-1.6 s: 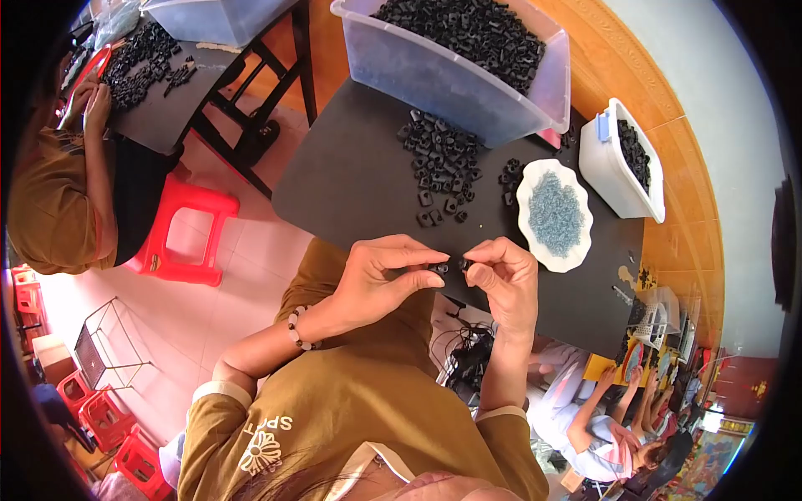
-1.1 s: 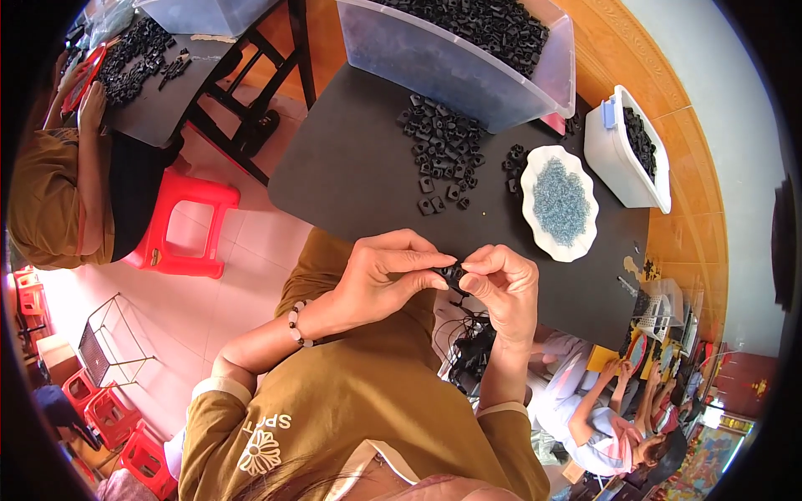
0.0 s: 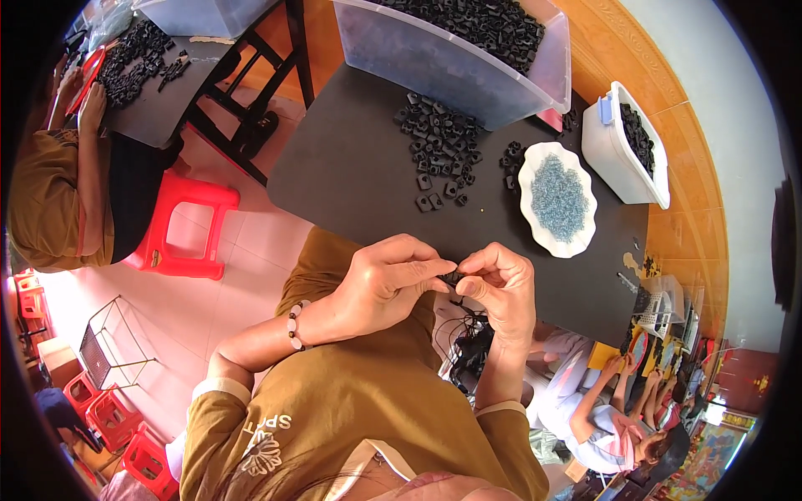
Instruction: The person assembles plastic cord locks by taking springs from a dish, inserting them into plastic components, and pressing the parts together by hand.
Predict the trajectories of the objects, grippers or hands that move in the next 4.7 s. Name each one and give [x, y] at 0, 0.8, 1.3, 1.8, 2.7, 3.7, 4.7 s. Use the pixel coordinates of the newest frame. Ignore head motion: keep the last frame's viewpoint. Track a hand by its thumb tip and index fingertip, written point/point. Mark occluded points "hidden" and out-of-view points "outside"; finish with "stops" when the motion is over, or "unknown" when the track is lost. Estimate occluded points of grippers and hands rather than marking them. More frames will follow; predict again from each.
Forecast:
black cord lock plunger: [446, 277] [445, 285] [448, 273] [441, 278] [444, 256] hidden hidden
black cord lock housing: [456, 276] [452, 283] [457, 275] [448, 279] [453, 256] hidden hidden
left hand: [424, 274]/[451, 265] [426, 283]/[452, 273] [443, 282]/[456, 258] [442, 285]/[455, 263] [441, 268]/[453, 250] [383, 278]/[408, 272] [422, 242]/[434, 230]
right hand: [453, 280]/[462, 274] [450, 286]/[460, 283] [468, 278]/[457, 261] [465, 273]/[429, 263] [468, 252]/[466, 253] [540, 172]/[539, 167] [479, 170]/[487, 162]

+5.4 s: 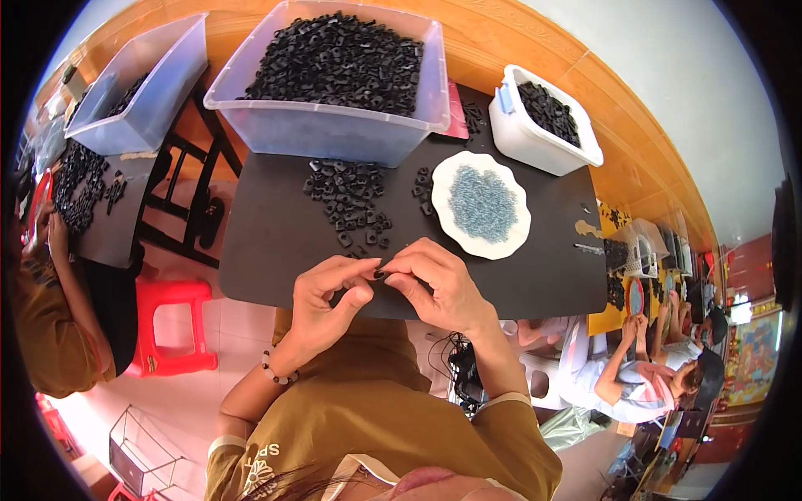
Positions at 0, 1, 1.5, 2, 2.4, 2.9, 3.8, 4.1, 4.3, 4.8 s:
black cord lock plunger: [378, 274] [376, 286] [373, 286] [372, 285] [373, 286] [382, 290] [389, 302] [376, 304] [364, 300] [354, 296]
small metal spring: hidden hidden hidden hidden hidden [489, 221] [394, 297] [378, 299] [367, 301] [357, 296]
left hand: [373, 289]/[378, 263] [375, 291]/[383, 277] [373, 295]/[379, 278] [372, 293]/[379, 278] [374, 295]/[381, 280] [383, 299]/[388, 280] [386, 312]/[389, 291] [378, 312]/[381, 293] [366, 313]/[366, 292] [356, 306]/[355, 287]
right hand: [392, 282]/[392, 270] [486, 225]/[488, 221] [481, 215]/[483, 210] [494, 212]/[495, 204] [487, 235]/[486, 228] [491, 225]/[493, 226] [399, 299]/[407, 297] [382, 300]/[390, 286] [386, 276]/[393, 267] [396, 243]/[405, 240]

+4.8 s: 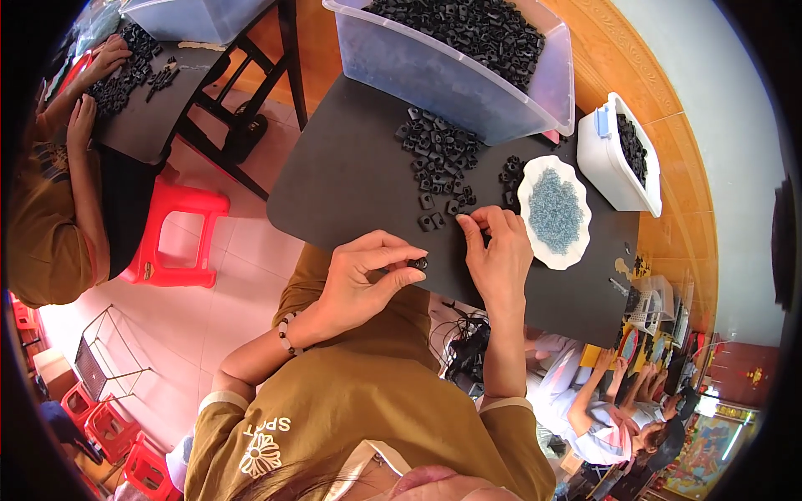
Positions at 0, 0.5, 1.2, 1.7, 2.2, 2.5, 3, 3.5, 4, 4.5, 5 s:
black cord lock plunger: [419, 263] [420, 263] [435, 280] [436, 283] [437, 285] [436, 288] [434, 293] [425, 284] [436, 296] [437, 286] [444, 298]
black cord lock housing: [461, 215] [463, 218] [445, 281] [444, 283] [446, 287] [444, 288] [441, 292] [431, 284] [443, 297] [446, 289] [453, 301]
left hand: [417, 274]/[423, 254] [418, 274]/[425, 254] [430, 288]/[440, 267] unknown
right hand: [468, 220]/[478, 220] [465, 224]/[473, 215] [450, 287]/[453, 277] [448, 286]/[451, 277] [450, 292]/[453, 282] [446, 292]/[448, 285] [442, 291]/[446, 291] [434, 282]/[438, 282] [440, 294]/[449, 295] [457, 292]/[440, 269] [474, 296]/[425, 280]

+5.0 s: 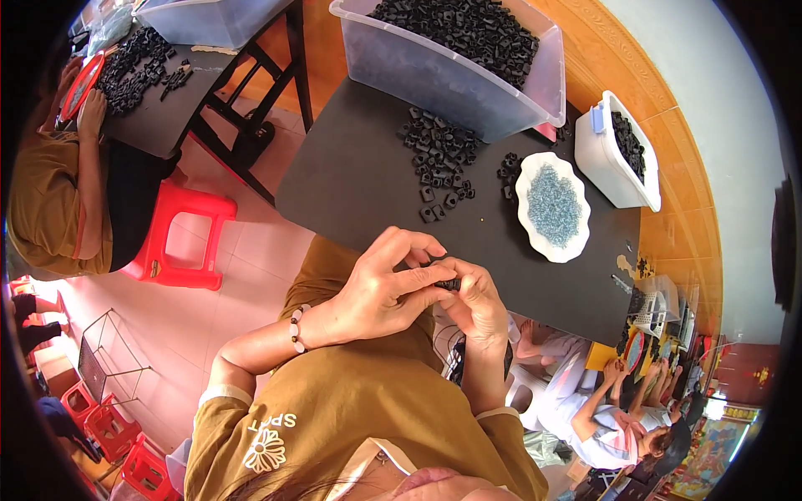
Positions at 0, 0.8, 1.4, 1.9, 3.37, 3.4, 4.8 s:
black cord lock plunger: hidden hidden hidden [466, 197] [445, 249] [446, 250] [440, 261]
small metal spring: hidden hidden hidden hidden [569, 242] [575, 243] [557, 210]
left hand: [438, 292]/[452, 270] [441, 281]/[452, 262] [425, 258]/[427, 252] [424, 259]/[426, 253] [442, 250]/[449, 246] [443, 251]/[450, 247] [438, 264]/[446, 259]
right hand: [474, 282]/[427, 269] [467, 274]/[450, 266] [646, 160]/[653, 157] [474, 208]/[472, 193] [572, 246]/[575, 239] [574, 248]/[577, 241] [560, 214]/[560, 211]

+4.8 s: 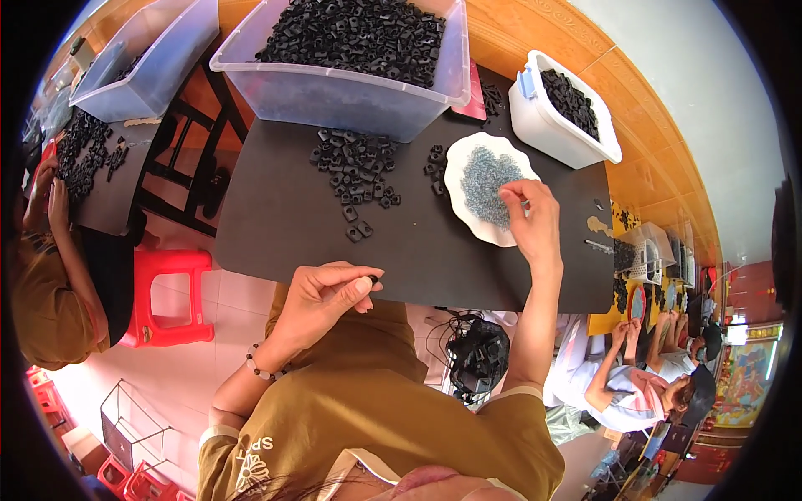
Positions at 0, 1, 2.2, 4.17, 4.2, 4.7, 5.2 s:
black cord lock plunger: [373, 279] [382, 281] [355, 278] [376, 293] [377, 293] [383, 304] [378, 291]
small metal spring: [501, 190] [387, 276] [360, 277] hidden hidden hidden hidden
black cord lock housing: hidden hidden [399, 224] [385, 291] [387, 292] [390, 302] [387, 287]
left hand: [369, 284]/[380, 275] [383, 296]/[385, 272] [360, 291]/[363, 267] [378, 301]/[380, 279] [378, 301]/[381, 279] [381, 310]/[387, 288] [380, 303]/[379, 279]
right hand: [505, 195]/[505, 191] [389, 272]/[402, 272] [401, 227]/[405, 219] [402, 282]/[368, 280] [402, 283]/[367, 281] [401, 290]/[373, 294] [414, 277]/[389, 280]

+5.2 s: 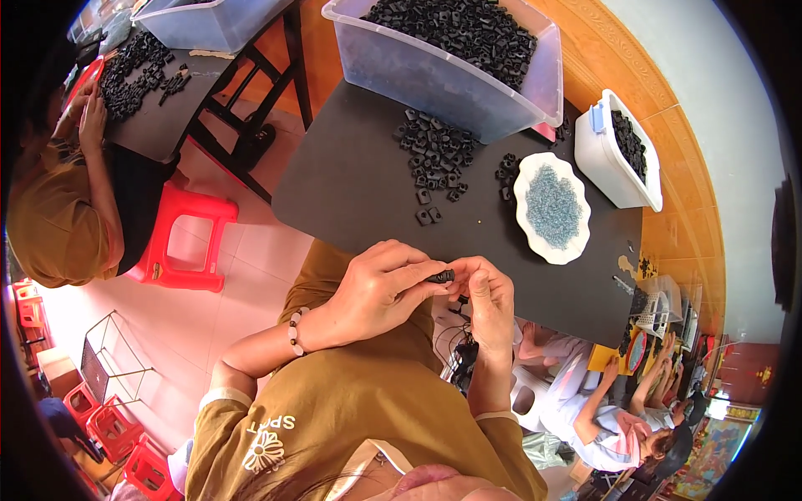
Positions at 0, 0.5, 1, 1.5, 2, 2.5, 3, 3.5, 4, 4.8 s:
black cord lock plunger: hidden hidden hidden hidden [454, 179] [423, 243] [422, 240] [420, 238] [429, 246] [532, 212]
left hand: [436, 289]/[444, 266] [429, 280]/[435, 264] [423, 275]/[430, 267] [426, 276]/[429, 270] [423, 269]/[429, 262] [427, 251]/[435, 221] [423, 247]/[435, 223] [419, 245]/[432, 215] [427, 253]/[442, 226] [530, 216]/[531, 212]
right hand: [477, 272]/[447, 270] [545, 207]/[542, 210] [542, 179]/[546, 170] [464, 189]/[469, 181] [460, 186]/[461, 176] [432, 241]/[433, 234] [547, 225]/[552, 218] [556, 217]/[560, 216] [556, 216]/[566, 208] [572, 219]/[573, 210]

